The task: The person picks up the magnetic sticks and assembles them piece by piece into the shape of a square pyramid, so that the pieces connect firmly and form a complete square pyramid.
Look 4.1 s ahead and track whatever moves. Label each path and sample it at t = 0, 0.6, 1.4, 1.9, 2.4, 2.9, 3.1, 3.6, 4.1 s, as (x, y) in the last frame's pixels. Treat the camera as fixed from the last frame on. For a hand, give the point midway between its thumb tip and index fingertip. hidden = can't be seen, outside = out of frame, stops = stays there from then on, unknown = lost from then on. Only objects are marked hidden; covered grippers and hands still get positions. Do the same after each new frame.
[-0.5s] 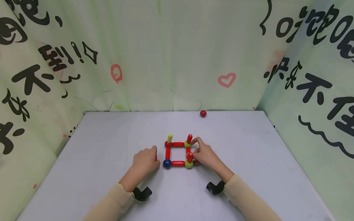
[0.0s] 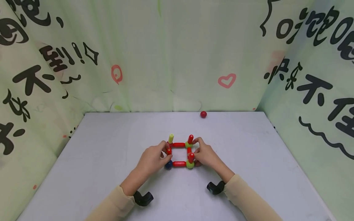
red magnetic stick: (165, 153) (172, 157) (175, 152) stops
red magnetic stick: (191, 158) (192, 157) (186, 151) stops
red magnetic stick: (190, 139) (190, 139) (190, 139) (190, 139) (189, 139) (185, 144) stops
left hand: (175, 154) (177, 156) (181, 152) (176, 142) (177, 137) (180, 144) (181, 144) (176, 147) (176, 151)
right hand: (196, 149) (198, 158) (190, 153) (197, 140) (195, 136) (189, 142) (189, 143) (199, 131) (207, 115)

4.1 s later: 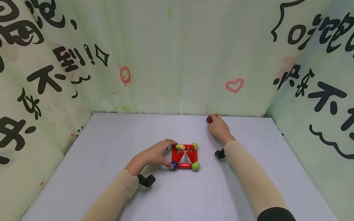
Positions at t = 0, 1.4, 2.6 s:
red magnetic ball: (209, 120) (187, 147) (187, 148)
right hand: (213, 118) (194, 149) (193, 150)

